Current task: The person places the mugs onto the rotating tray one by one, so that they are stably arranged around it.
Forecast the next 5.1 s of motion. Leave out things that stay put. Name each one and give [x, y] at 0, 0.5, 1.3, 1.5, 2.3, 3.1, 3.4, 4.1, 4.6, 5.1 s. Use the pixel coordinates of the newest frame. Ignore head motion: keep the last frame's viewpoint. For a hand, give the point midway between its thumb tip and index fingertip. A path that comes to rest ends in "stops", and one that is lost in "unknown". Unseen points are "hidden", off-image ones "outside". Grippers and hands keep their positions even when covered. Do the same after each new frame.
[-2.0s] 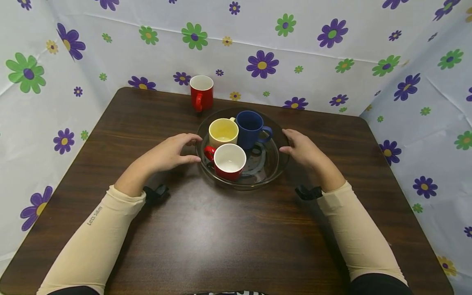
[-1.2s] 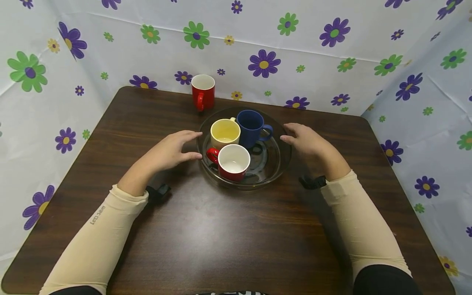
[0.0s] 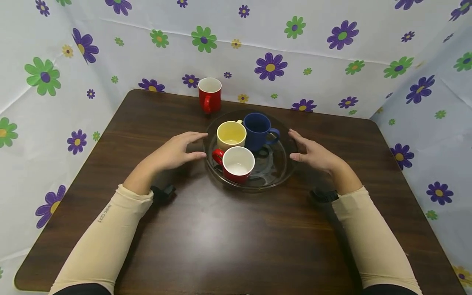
tall red mug: [210, 93] [210, 93] [211, 93] [211, 94] [206, 93] [211, 86] [221, 92] [261, 113] [281, 135] [278, 147]
left hand: [204, 144] [197, 106] [211, 99] [213, 100] [206, 98] [205, 101] [211, 109] [248, 134] [277, 159] [281, 171]

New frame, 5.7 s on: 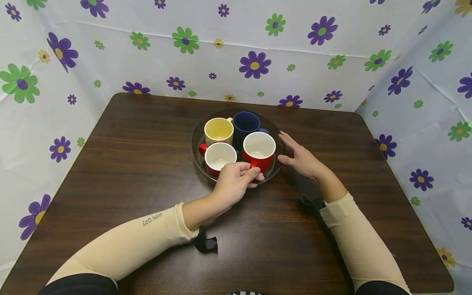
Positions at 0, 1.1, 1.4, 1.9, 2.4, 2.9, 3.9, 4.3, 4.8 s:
left hand: [262, 172] [254, 179] [250, 184] [189, 135] [197, 144] [196, 145] [196, 146] [215, 167] [222, 173]
right hand: [278, 145] [278, 146] [278, 146] [279, 146] [269, 154] [261, 153] [256, 151] [261, 160] [264, 161]

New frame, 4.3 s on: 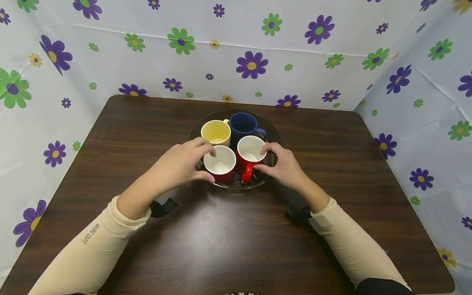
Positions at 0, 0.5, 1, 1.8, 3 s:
left hand: [212, 169] [219, 175] [219, 174] [221, 169] [189, 138]
right hand: [258, 161] [262, 162] [260, 156] [259, 154] [275, 144]

